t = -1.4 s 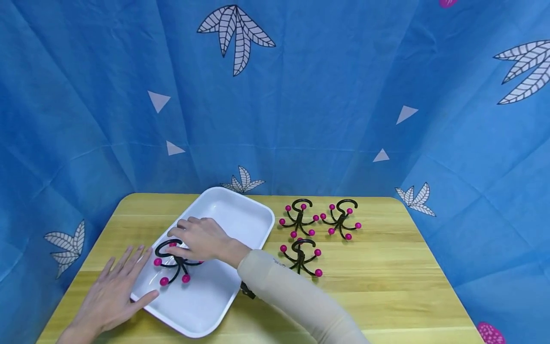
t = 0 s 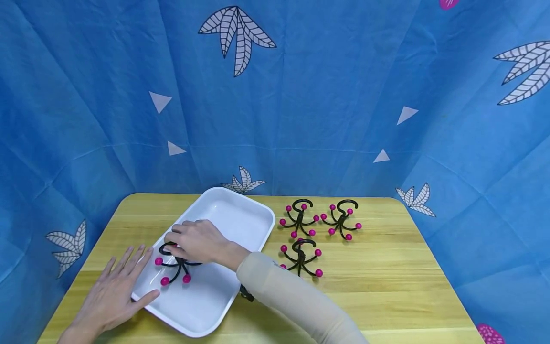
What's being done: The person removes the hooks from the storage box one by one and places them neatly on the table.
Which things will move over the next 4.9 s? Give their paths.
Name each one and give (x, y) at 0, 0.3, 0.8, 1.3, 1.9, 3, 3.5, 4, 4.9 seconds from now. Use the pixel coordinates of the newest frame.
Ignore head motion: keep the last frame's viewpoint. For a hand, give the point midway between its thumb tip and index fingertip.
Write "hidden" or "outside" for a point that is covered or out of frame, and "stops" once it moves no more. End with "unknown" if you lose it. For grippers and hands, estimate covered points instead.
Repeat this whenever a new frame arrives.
black hook with pink ball tips: (179, 262) (183, 261) (188, 260) (196, 261) (216, 260) (272, 263) (305, 252) (337, 244) (349, 254)
right hand: (171, 244) (176, 245) (183, 241) (194, 243) (214, 240) (277, 245) (318, 233) (348, 229) (359, 242)

